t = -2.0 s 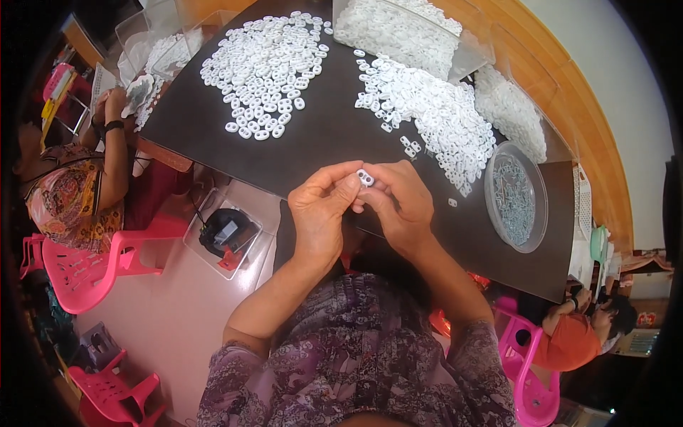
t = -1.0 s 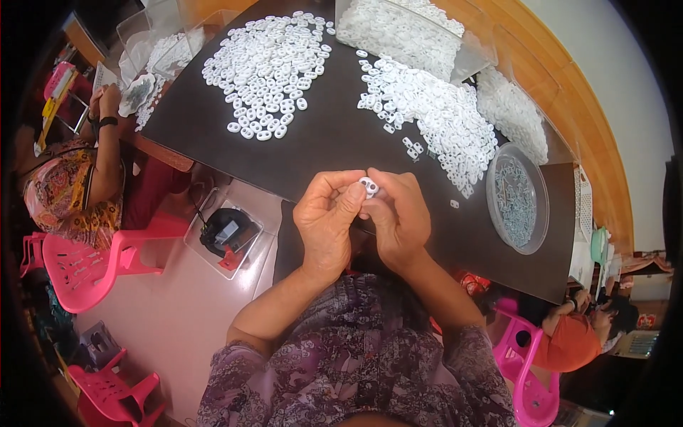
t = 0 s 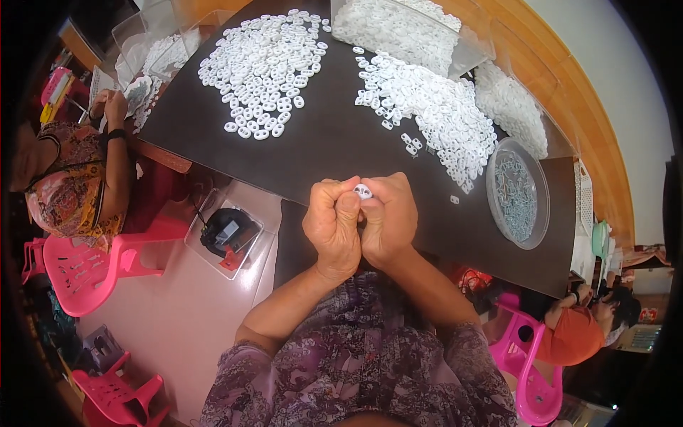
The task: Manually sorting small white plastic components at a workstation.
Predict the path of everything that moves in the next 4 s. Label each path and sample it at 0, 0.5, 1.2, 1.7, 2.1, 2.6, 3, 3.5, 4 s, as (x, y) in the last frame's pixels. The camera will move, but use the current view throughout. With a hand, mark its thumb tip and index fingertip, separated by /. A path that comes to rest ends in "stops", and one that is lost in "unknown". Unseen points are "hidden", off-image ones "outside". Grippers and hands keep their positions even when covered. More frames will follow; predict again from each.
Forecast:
left hand: (351, 192)/(356, 183) (349, 201)/(352, 189) (349, 197)/(353, 190) (342, 126)/(351, 113) (354, 115)/(375, 104) (361, 124)/(363, 121) (363, 129)/(367, 124) (356, 147)/(358, 134) (355, 158)/(355, 145)
right hand: (360, 196)/(368, 182) (354, 205)/(368, 186) (356, 201)/(364, 188) (526, 112)/(527, 105) (551, 77)/(551, 71) (539, 84)/(539, 78) (439, 147)/(438, 141) (421, 161)/(421, 154) (412, 160)/(418, 159)

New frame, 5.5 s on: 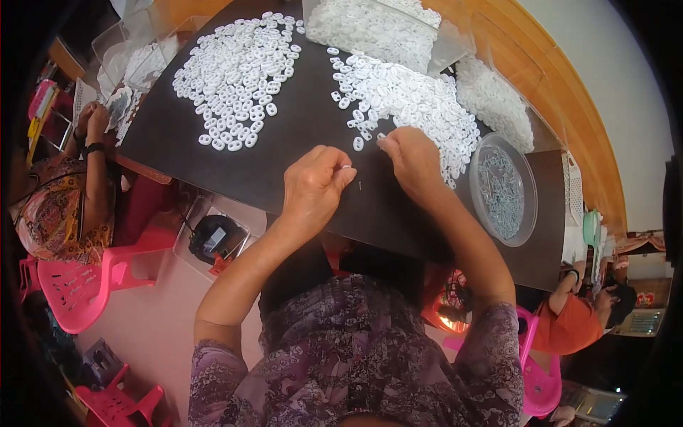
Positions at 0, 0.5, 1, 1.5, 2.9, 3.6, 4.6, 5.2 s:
small white plastic insert: (347, 168) (337, 168) (342, 186) (345, 195) (341, 198) (339, 188) (334, 174) (326, 166)
tiny metal spring: (360, 186) (353, 186) (353, 183) (353, 196) (344, 198) (343, 189) (341, 172) (332, 165)
white oval two-hole plastic shell: (359, 143) (359, 143) (359, 143) (359, 143) (359, 143) (359, 143) (354, 144) (341, 168)
left hand: (349, 171)/(343, 166) (336, 165)/(335, 164) (338, 176)/(340, 177) (346, 194)/(346, 192) (341, 198)/(338, 198) (337, 186)/(342, 186) (331, 173)/(335, 169) (325, 165)/(329, 163)
right hand: (384, 142)/(392, 145) (358, 189)/(362, 186) (363, 188)/(363, 182) (364, 202)/(360, 190) (351, 202)/(350, 191) (352, 185)/(349, 183) (362, 141)/(358, 136) (350, 169)/(347, 157)

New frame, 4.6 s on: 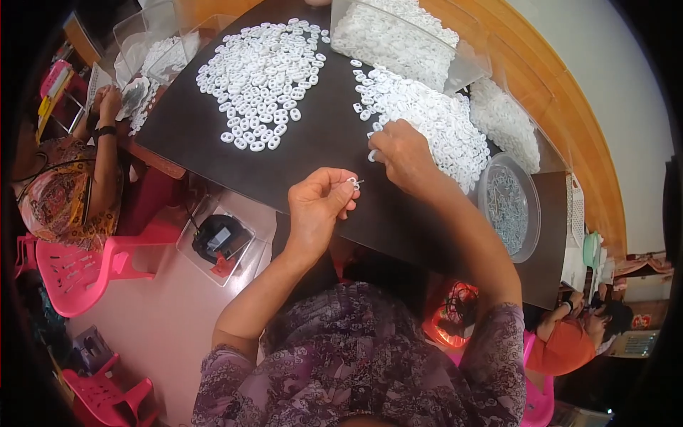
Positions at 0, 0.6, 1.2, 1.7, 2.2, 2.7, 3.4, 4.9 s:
white oval two-hole plastic shell: (372, 156) (361, 178) (367, 182) (363, 182) (358, 184) (357, 187) (354, 189) (355, 200)
left hand: (351, 182)/(354, 179) (346, 174)/(350, 172) (343, 184)/(348, 178) (348, 190)/(351, 183) (348, 193)/(351, 185) (351, 191)/(354, 180) (350, 192)/(354, 179) (345, 199)/(350, 187)
right hand: (379, 154)/(377, 149) (369, 179)/(367, 168) (373, 179)/(368, 171) (371, 179)/(367, 172) (367, 186)/(365, 175) (368, 188)/(363, 180) (363, 198)/(359, 184) (355, 210)/(362, 190)

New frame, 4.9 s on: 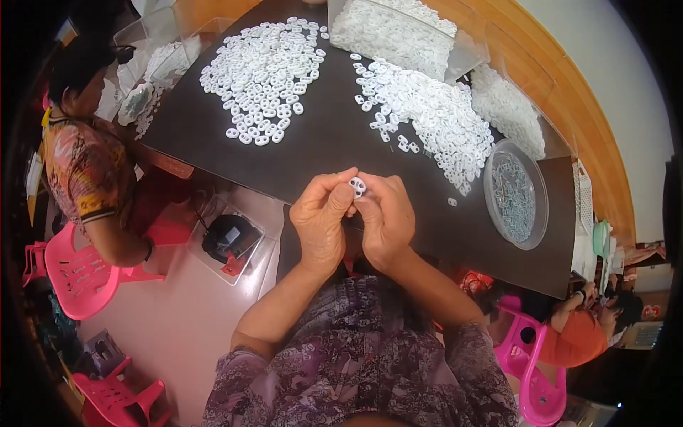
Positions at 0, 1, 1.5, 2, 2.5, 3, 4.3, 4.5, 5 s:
white oval two-hole plastic shell: (357, 187) (352, 190) (353, 193) (351, 196) (349, 196) (401, 167) hidden hidden hidden
small white plastic insert: hidden hidden hidden hidden hidden hidden (364, 143) (362, 151) (370, 166)
left hand: (348, 187)/(353, 175) (340, 188)/(346, 182) (340, 189)/(347, 184) (338, 190)/(345, 189) (336, 188)/(345, 190) (340, 183)/(347, 171) (359, 140)/(353, 138) (354, 148)/(350, 149) (366, 160)/(366, 168)
right hand: (359, 198)/(364, 178) (353, 195)/(358, 179) (349, 199)/(358, 182) (346, 200)/(356, 184) (346, 198)/(353, 184) (412, 171)/(415, 158) (389, 151)/(395, 153) (392, 149)/(398, 149) (376, 170)/(375, 167)

